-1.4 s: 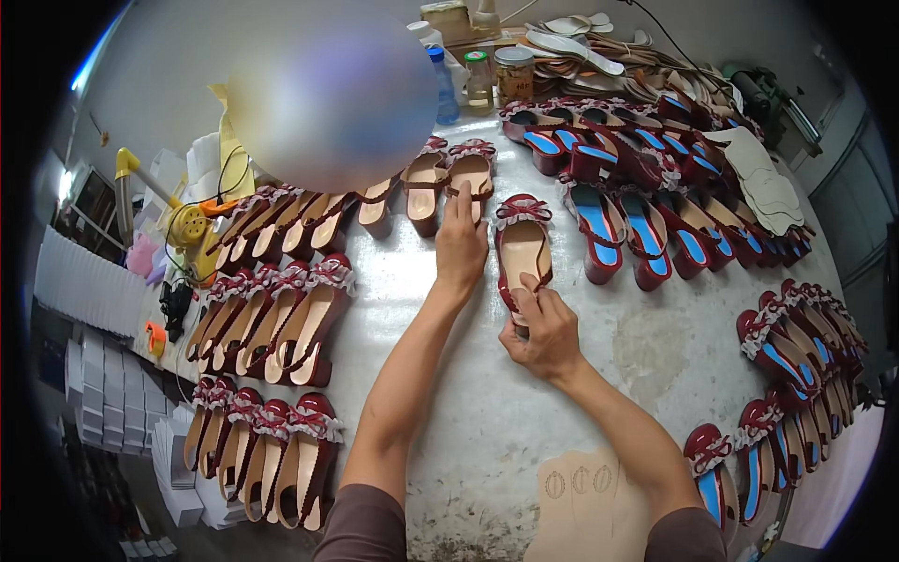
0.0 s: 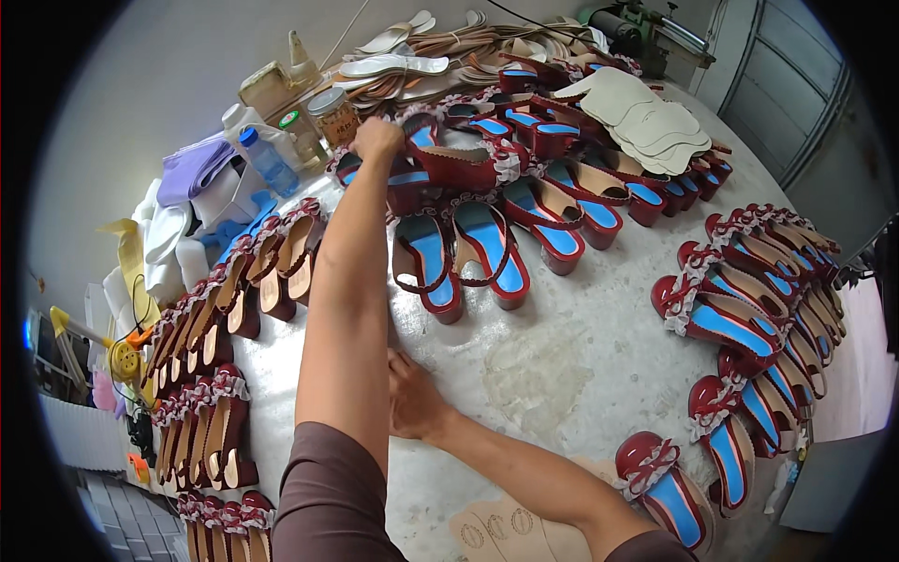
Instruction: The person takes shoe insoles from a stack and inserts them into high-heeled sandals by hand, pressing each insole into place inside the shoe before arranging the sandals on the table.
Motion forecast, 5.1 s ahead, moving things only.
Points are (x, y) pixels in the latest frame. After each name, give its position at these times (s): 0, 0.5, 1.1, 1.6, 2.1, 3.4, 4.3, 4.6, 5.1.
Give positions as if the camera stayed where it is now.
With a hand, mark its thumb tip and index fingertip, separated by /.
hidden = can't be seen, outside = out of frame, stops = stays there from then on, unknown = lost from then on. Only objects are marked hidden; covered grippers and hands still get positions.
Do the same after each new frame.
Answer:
red sandal with tan insole: hidden (358, 322) (370, 356) (370, 356) (370, 356) (370, 356) (370, 356) (370, 356) (366, 341)
three red sandals with blue footbeds: (393, 169) (205, 280) (331, 528) (301, 549) stops
pair of red sandals with blue footbeds: (458, 253) (458, 253) (458, 253) (457, 245) (719, 386) (743, 348) (461, 268) (531, 357) (533, 396)
red sandal with blue footbed: (471, 163) (471, 163) (471, 163) (471, 163) (416, 212) (686, 370) (664, 402) stops
left hand: (392, 130)/(379, 130) (175, 244)/(180, 262) (309, 544)/(286, 532) (404, 213)/(371, 174) (375, 232)/(369, 214) (727, 429)/(721, 397) (453, 273)/(431, 264) (489, 346)/(461, 329) (442, 370)/(346, 369)
right hand: (363, 403)/(360, 374) (370, 387)/(362, 356) (389, 365)/(385, 323) (431, 290)/(467, 267) (773, 221)/(763, 291) (765, 332)/(781, 294) (495, 298)/(519, 219) (542, 425)/(568, 333) (531, 529)/(555, 483)

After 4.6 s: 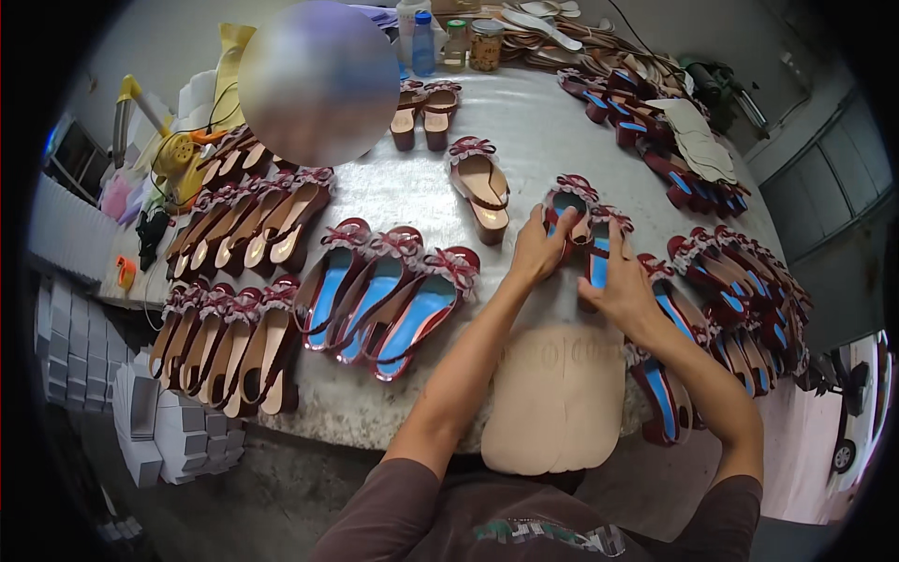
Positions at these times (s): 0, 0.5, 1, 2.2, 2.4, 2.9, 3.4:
red sandal with tan insole: (480, 190) (476, 180) (489, 119) (464, 109) stops
three red sandals with blue footbeds: (382, 295) (382, 295) (382, 295) (397, 293) (428, 289) (489, 242) (503, 251)
pair of red sandals with blue footbeds: (587, 232) (581, 259) (581, 259) (570, 254) (572, 230) (543, 170) (566, 182)
left hand: (566, 210)/(536, 208) (526, 217)/(463, 185) (496, 144)/(464, 112) (419, 289)/(386, 290) (435, 303)/(422, 293) (484, 245)/(490, 233) (508, 366)/(514, 342)
right hand: (582, 280)/(618, 219) (571, 340)/(603, 292) (557, 422)/(567, 404) (595, 252)/(572, 238) (599, 225)/(583, 216) (582, 192)/(591, 191) (555, 331)/(557, 331)

